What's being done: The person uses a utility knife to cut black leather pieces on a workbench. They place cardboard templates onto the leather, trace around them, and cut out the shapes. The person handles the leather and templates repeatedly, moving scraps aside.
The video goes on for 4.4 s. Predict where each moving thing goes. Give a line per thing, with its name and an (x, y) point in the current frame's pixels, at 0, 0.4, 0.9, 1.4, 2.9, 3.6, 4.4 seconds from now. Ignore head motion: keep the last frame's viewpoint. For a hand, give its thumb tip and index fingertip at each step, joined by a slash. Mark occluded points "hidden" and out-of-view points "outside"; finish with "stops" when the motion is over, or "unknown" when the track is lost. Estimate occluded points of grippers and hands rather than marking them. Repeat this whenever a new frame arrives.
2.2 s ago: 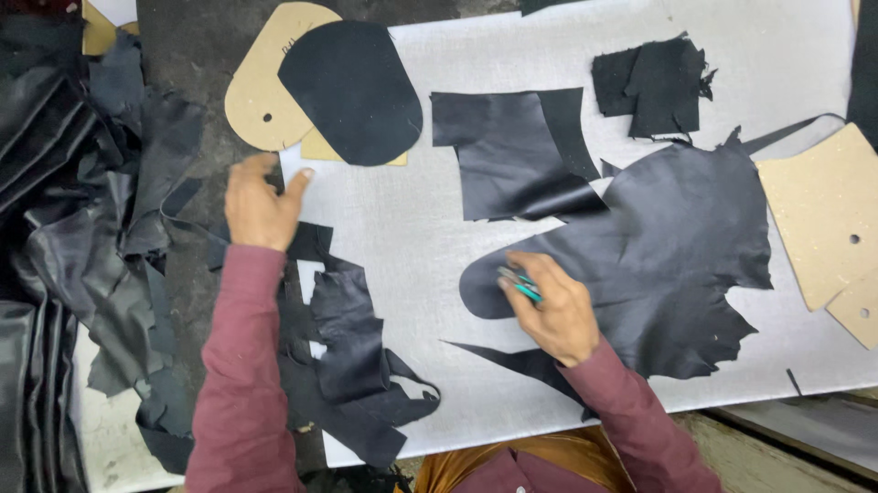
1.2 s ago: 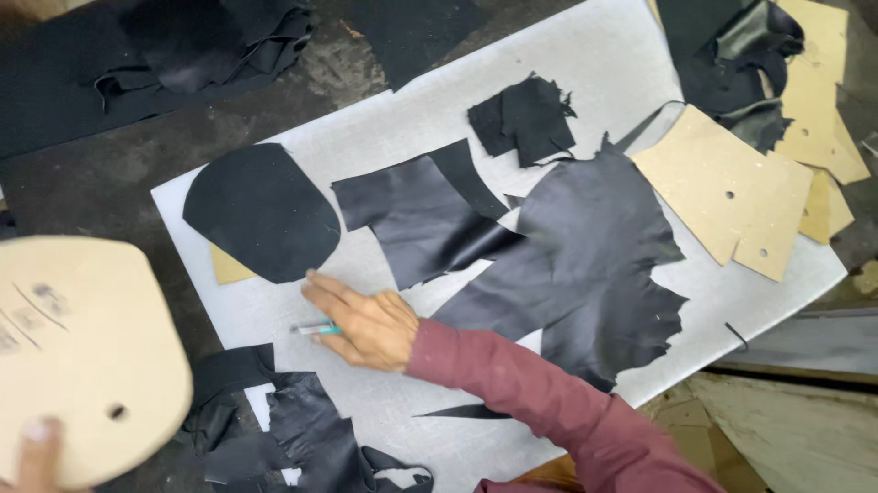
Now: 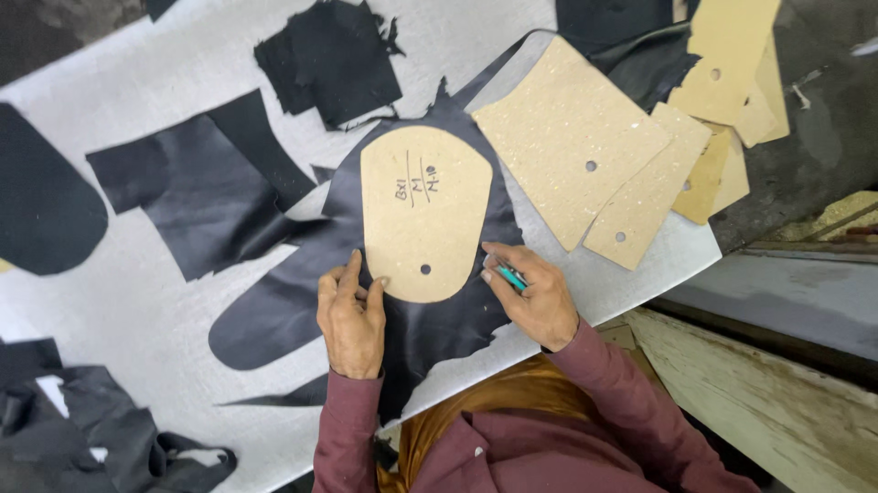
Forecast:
teal utility knife: (509, 277) (499, 309) (507, 326) (515, 325) (481, 178) (441, 19) outside
rounded labeled cardboard template: (424, 212) (433, 206) (434, 213) (438, 210) (402, 193) stops
large irregular black leather sheet: (398, 312) (398, 312) (398, 312) (398, 312) (330, 254) (355, 227) (331, 235)
ragged black leather scrap: (329, 62) (329, 62) (329, 62) (329, 62) (329, 62) (329, 62) outside
left hand: (380, 282)/(356, 253) (400, 308)/(386, 284) (401, 305)/(394, 285) (399, 306)/(394, 285) (299, 210)/(276, 187) (186, 153)/(111, 138) (227, 114)/(165, 76)
right hand: (489, 275)/(488, 246) (481, 309)/(479, 278) (479, 332)/(475, 314) (488, 330)/(485, 314) (467, 176)/(471, 145) (426, 26)/outside outside

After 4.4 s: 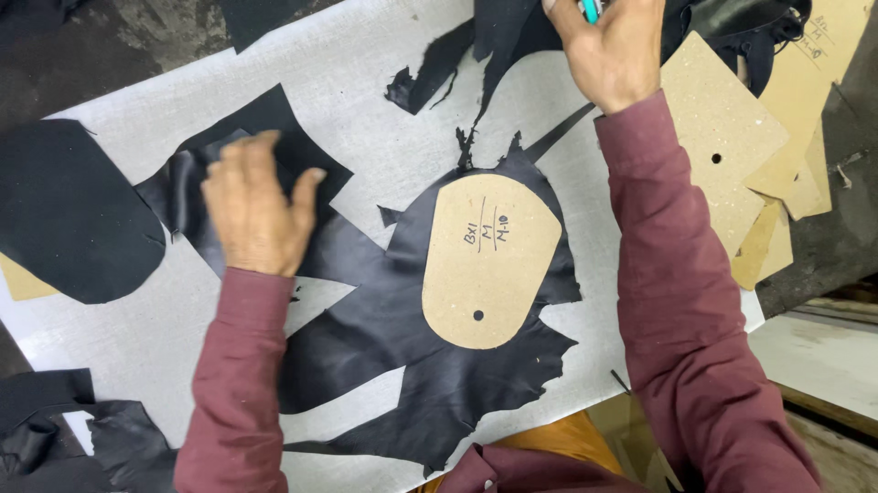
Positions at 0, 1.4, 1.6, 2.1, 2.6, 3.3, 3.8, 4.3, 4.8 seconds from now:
teal utility knife: (590, 10) (470, 164) (545, 152) (665, 138) (545, 307) outside outside outside (445, 442)
large irregular black leather sheet: (398, 301) outside stops
ragged black leather scrap: (494, 41) (449, 52) (451, 56) (433, 59) (231, 413) outside outside outside (352, 432)
large flared cardboard template: (720, 130) (720, 130) (720, 130) (673, 123) (636, 124) stops
left hand: (320, 175)/(271, 136) (456, 128)/(439, 83) (451, 124)/(439, 90) (420, 115)/(418, 89) outside outside outside outside outside
right hand: (549, 4)/(568, 6) (486, 168)/(473, 154) (471, 177)/(452, 164) (577, 155)/(563, 143) (530, 309)/(533, 284) outside outside outside (434, 441)/(416, 422)

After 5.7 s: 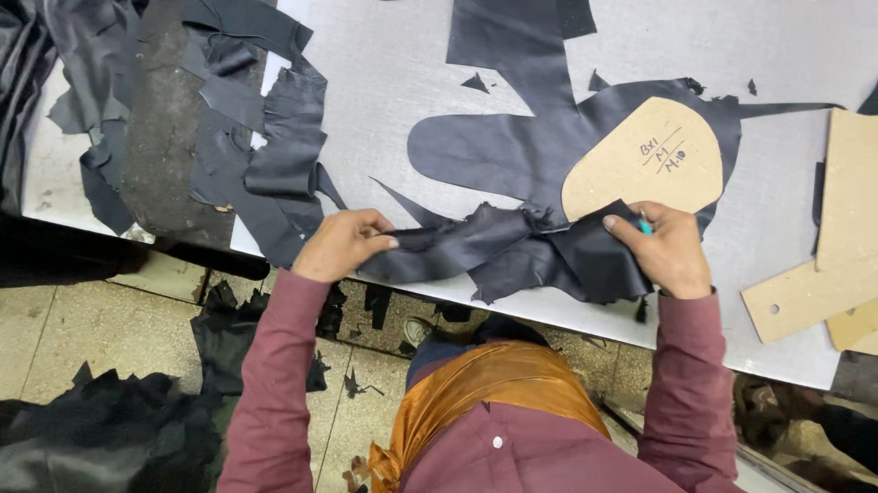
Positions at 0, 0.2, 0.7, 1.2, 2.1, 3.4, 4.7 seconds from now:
teal utility knife: (643, 225) (638, 239) (640, 264) (588, 385) (458, 378) (544, 289) (475, 280)
large irregular black leather sheet: (556, 153) (556, 153) (556, 153) (556, 153) (556, 153) (572, 173) (485, 171)
ragged black leather scrap: (508, 246) (504, 247) (499, 243) (490, 378) hidden hidden hidden
left hand: (392, 244)/(389, 232) (380, 232)/(369, 215) (430, 265)/(416, 240) (453, 379)/(483, 351) (409, 395)/(410, 363) (427, 196)/(413, 188) (395, 115)/(380, 90)
right hand: (614, 218)/(621, 209) (606, 233)/(621, 220) (610, 257)/(620, 244) (531, 400)/(526, 370) (454, 377)/(459, 351) (543, 292)/(544, 254) (470, 267)/(483, 244)

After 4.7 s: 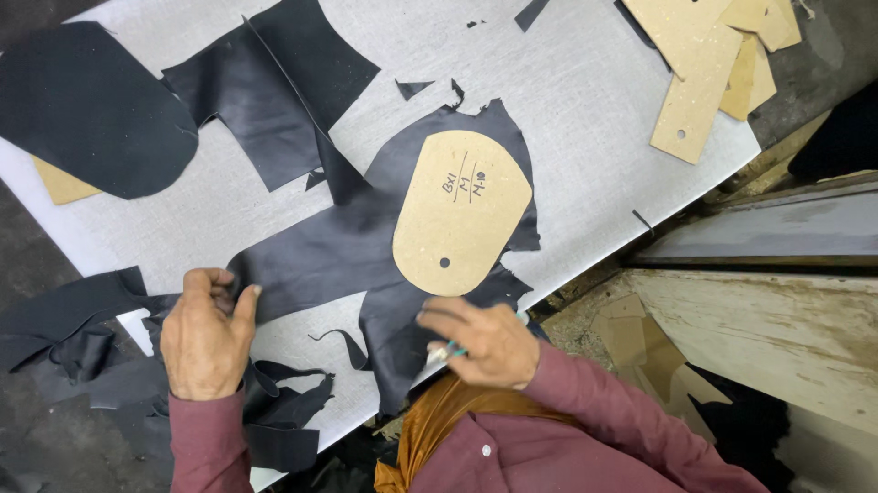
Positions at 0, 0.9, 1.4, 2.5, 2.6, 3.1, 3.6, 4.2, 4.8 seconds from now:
teal utility knife: (450, 351) (504, 186) (534, 207) (665, 146) (663, 145) (659, 142) (594, 184) (455, 256) (440, 240)
rounded labeled cardboard template: (461, 211) (461, 211) (456, 247) (607, 70) (605, 71) (592, 65) (579, 72) stops
large irregular black leather sheet: (373, 253) (365, 244) (428, 230) (428, 230) (428, 230) (418, 226) (310, 245) (349, 259) (297, 312)
left hand: (255, 287)/(219, 280) (245, 147)/(229, 141) (450, 282)/(397, 246) (440, 272)/(367, 242) (447, 281)/(371, 254) (528, 243)/(531, 233) (248, 287)/(247, 285) (287, 281)/(263, 269) (186, 346)/(153, 334)
right hand: (436, 342)/(428, 315) (485, 206)/(517, 126) (508, 224)/(505, 216) (639, 132)/(642, 130) (638, 131)/(640, 129) (628, 132)/(635, 134) (561, 181)/(571, 153) (446, 260)/(448, 249) (422, 244)/(421, 230)

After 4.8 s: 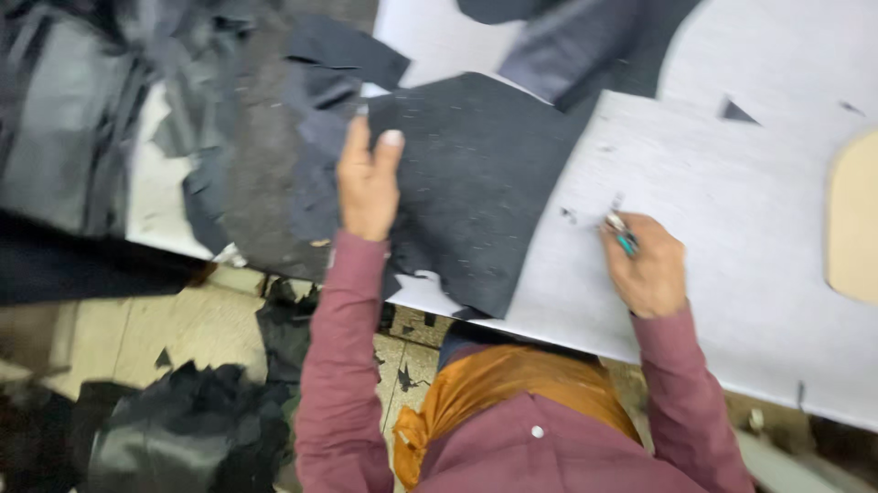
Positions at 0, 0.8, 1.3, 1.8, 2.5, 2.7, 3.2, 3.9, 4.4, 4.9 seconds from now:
teal utility knife: (623, 237) (576, 250) (733, 443) (756, 310) outside outside outside (757, 216) (751, 328) (734, 325)
rounded labeled cardboard template: (855, 216) (855, 216) (855, 216) (855, 216) (847, 222) (829, 210) outside (652, 246) (645, 250) (643, 249)
large irregular black leather sheet: (473, 185) (479, 164) (679, 212) (579, 214) stops
left hand: (393, 133)/(377, 103) (428, 111)/(427, 71) (717, 310)/(758, 231) (626, 265)/(630, 198) (661, 271)/(657, 180) (658, 379)/(677, 289) (588, 279)/(574, 200) (585, 293)/(589, 259) (578, 290)/(583, 264) (571, 291)/(579, 265)
right hand: (606, 227)/(615, 217) (588, 263)/(592, 259) (710, 431)/(735, 426) (736, 289)/(768, 283) outside outside outside (731, 221)/(737, 204) (742, 306)/(754, 287) (717, 306)/(725, 289)

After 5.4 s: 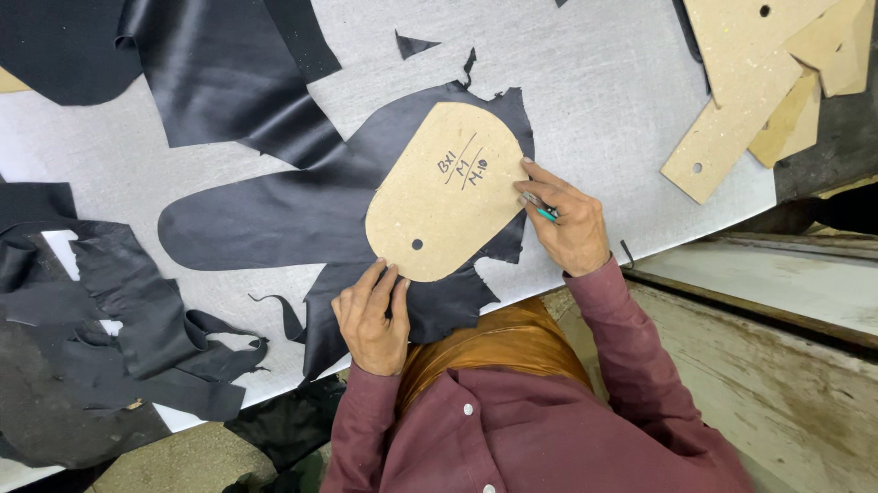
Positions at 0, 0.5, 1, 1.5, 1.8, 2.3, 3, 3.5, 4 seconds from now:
teal utility knife: (543, 210) (549, 214) (548, 213) (576, 212) (554, 223) (553, 221) (584, 209) (456, 102) (490, 112)
left hand: (405, 283)/(395, 266) (408, 282)/(399, 269) (413, 281)/(405, 270) (415, 282)/(405, 269) (418, 282)/(404, 268) (419, 281)/(405, 269) (428, 279)/(413, 257) (493, 218)/(446, 136) (497, 221)/(445, 139)
right hand: (523, 202)/(518, 185) (528, 209)/(518, 185) (532, 207)/(521, 180) (561, 202)/(556, 178) (550, 216)/(538, 189) (551, 217)/(538, 186) (570, 210)/(574, 183) (469, 107)/(457, 93) (516, 128)/(493, 104)

